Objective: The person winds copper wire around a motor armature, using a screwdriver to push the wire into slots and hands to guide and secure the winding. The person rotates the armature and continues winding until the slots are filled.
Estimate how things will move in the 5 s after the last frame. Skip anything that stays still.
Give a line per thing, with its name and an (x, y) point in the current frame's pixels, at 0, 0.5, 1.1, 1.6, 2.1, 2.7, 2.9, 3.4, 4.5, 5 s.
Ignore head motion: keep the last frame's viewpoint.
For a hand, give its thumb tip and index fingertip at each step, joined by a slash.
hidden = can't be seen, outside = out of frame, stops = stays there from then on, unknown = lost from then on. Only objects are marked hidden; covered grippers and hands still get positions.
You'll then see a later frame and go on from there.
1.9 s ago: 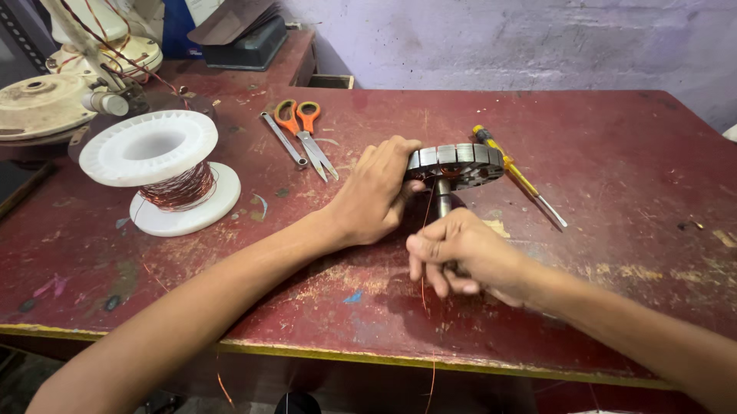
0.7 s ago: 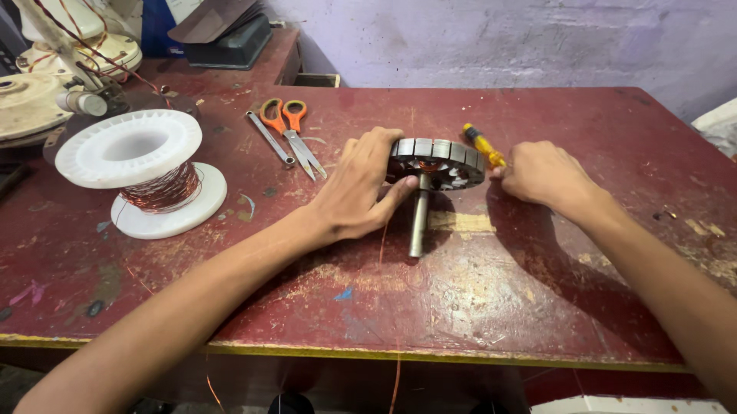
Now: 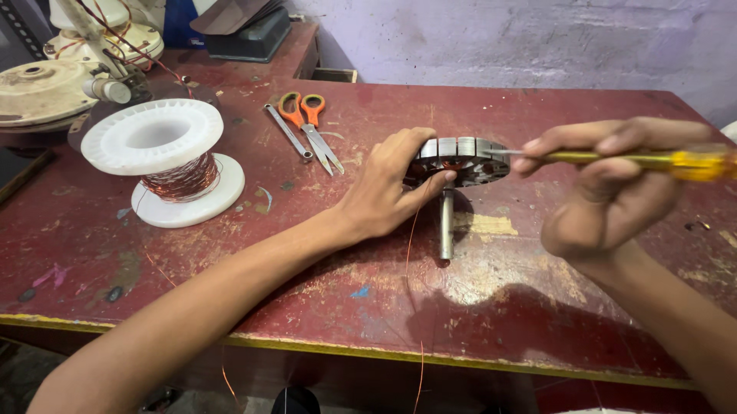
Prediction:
yellow-handled screwdriver: (651, 162) (598, 160) (547, 101) (557, 141) (546, 123) (635, 94) (625, 58) (534, 8) (541, 11) (553, 20)
left hand: (451, 176)/(434, 135) (453, 178)/(437, 140) (451, 180)/(440, 137) (454, 179)/(440, 134) (453, 180)/(442, 140) (456, 176)/(446, 132) (455, 177)/(446, 134) (456, 178)/(450, 135) stops
right hand: (621, 156)/(587, 141) (519, 158)/(519, 151) (485, 141)/(469, 157) (479, 159)/(467, 172) (481, 146)/(467, 162) (558, 87)/(537, 90) (540, 80)/(524, 96) (490, 67)/(483, 90) (500, 60)/(489, 88) (503, 65)/(489, 93)

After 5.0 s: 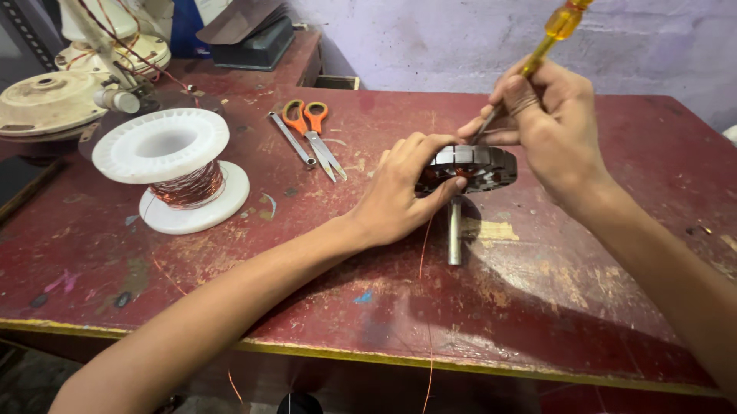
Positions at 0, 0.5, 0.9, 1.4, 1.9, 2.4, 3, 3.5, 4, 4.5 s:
yellow-handled screwdriver: (555, 32) (556, 47) (582, 33) (602, 38) (601, 52) (580, 58) (537, 113) (551, 171) (573, 147) (573, 147)
left hand: (462, 185)/(455, 141) (462, 186)/(454, 144) (463, 185)/(454, 143) (463, 184)/(453, 143) (460, 185)/(449, 143) (460, 185)/(448, 143) (454, 185)/(439, 142) (448, 187)/(442, 146) stops
right hand: (505, 75)/(492, 102) (497, 91)/(487, 113) (515, 83)/(498, 106) (529, 83)/(505, 108) (515, 97)/(497, 118) (504, 96)/(493, 117) (535, 133)/(539, 152) (544, 183)/(574, 196) (469, 183)/(462, 142) (464, 179)/(453, 147)

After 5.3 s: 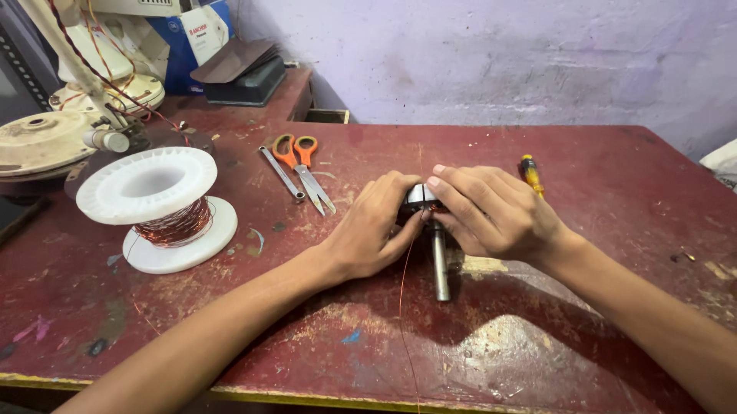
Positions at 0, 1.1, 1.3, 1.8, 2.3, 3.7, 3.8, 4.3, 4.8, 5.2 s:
loose strand of copper wire: (402, 293) (400, 299) (405, 299) (401, 300) (415, 294) (421, 302) (423, 304) (422, 302) (435, 306) (428, 280)
left hand: (422, 218)/(421, 183) (431, 223)/(421, 177) (428, 229)/(417, 181) (427, 222)/(415, 179) (416, 235)/(414, 177) (422, 224)/(417, 179) (422, 222)/(418, 181) (433, 219)/(424, 176) (425, 220)/(419, 178) (424, 220)/(418, 179)
right hand: (438, 209)/(438, 178) (453, 211)/(449, 180) (444, 229)/(452, 185) (446, 215)/(448, 186) (433, 209)/(431, 183) (447, 185)/(436, 185) (452, 197)/(439, 188) (474, 178)/(455, 188) (471, 182)/(458, 186) (474, 196)/(458, 193)

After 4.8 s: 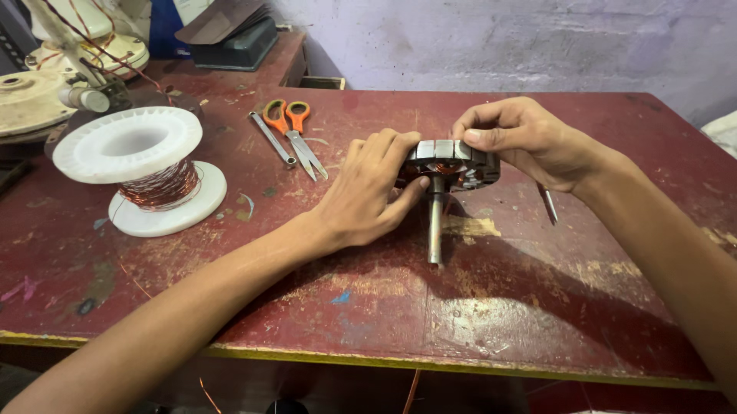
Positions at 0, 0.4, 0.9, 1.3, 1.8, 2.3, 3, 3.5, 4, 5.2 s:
loose strand of copper wire: (428, 270) (422, 244) (403, 235) (411, 241) (411, 241) (395, 244) (370, 237) (436, 238) (413, 239) (411, 266)
left hand: (422, 182)/(418, 138) (421, 182)/(417, 139) (422, 181)/(415, 142) (418, 183)/(414, 144) (420, 182)/(415, 132) (433, 161)/(426, 135) (421, 152)/(424, 131) (429, 182)/(431, 137) (430, 183)/(427, 136) (450, 176)/(439, 145)
right hand: (471, 143)/(458, 148) (474, 156)/(457, 155) (458, 148)/(454, 155) (458, 158)/(449, 149) (467, 138)/(448, 122) (455, 150)/(438, 141) (450, 149)/(438, 145) (450, 146)/(444, 137) (463, 151)/(442, 139) (481, 92)/(471, 86)

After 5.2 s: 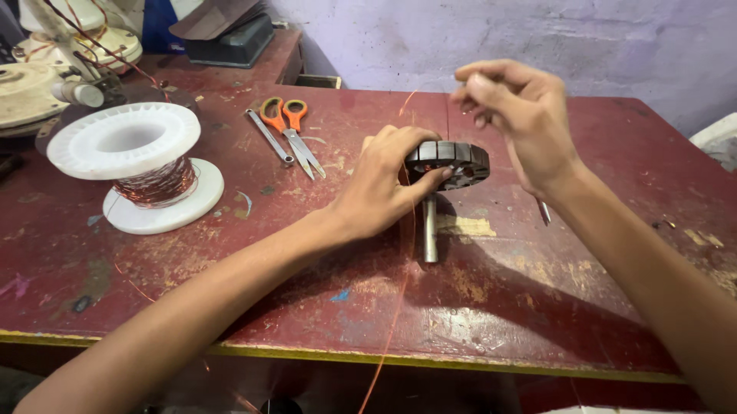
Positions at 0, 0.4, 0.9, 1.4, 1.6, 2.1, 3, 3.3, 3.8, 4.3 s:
loose strand of copper wire: (408, 265) (408, 257) (422, 265) (405, 247) (414, 256) (418, 258) (426, 261) (429, 215) (442, 234) (403, 263)
left hand: (446, 176)/(434, 145) (443, 178)/(430, 145) (447, 177)/(432, 144) (437, 179)/(421, 135) (433, 182)/(416, 139) (425, 180)/(411, 145) (428, 177)/(417, 143) (428, 179)/(416, 146) (425, 176)/(415, 146) (405, 170)/(415, 149)
right hand: (476, 92)/(466, 86) (456, 136)/(446, 136) (469, 103)/(470, 104) (454, 159)/(442, 151) (458, 167)/(446, 150) (447, 157)/(444, 146) (462, 158)/(457, 142) (463, 155)/(460, 147) (458, 167)/(462, 167) (430, 206)/(432, 211)

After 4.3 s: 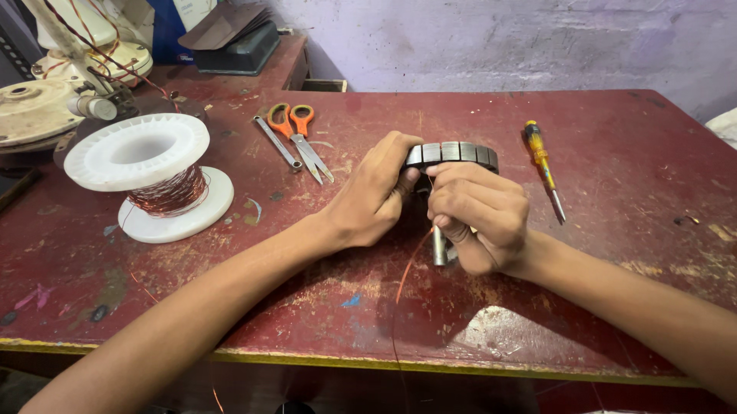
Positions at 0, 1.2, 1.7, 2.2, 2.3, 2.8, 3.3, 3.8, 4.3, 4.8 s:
yellow-handled screwdriver: (544, 168) (544, 168) (544, 168) (544, 168) (544, 168) (544, 168) (513, 165) (613, 54) (580, 161) (532, 99)
loose strand of copper wire: (409, 265) (435, 239) (446, 275) (397, 266) (388, 278) (422, 252) (415, 256) (418, 255) (420, 249) (420, 249)
left hand: (410, 170)/(420, 149) (416, 193)/(425, 139) (417, 196)/(426, 137) (413, 190)/(428, 143) (413, 189)/(427, 141) (423, 176)/(422, 138) (435, 184)/(425, 139) stops
right hand: (436, 207)/(438, 211) (449, 235)/(425, 210) (437, 174)/(435, 173) (406, 250)/(399, 246) (391, 288)/(383, 284) (518, 86)/(537, 101) (514, 166)/(526, 180) (604, 53)/(591, 51) (480, 162)/(489, 149) (452, 138)/(457, 142)

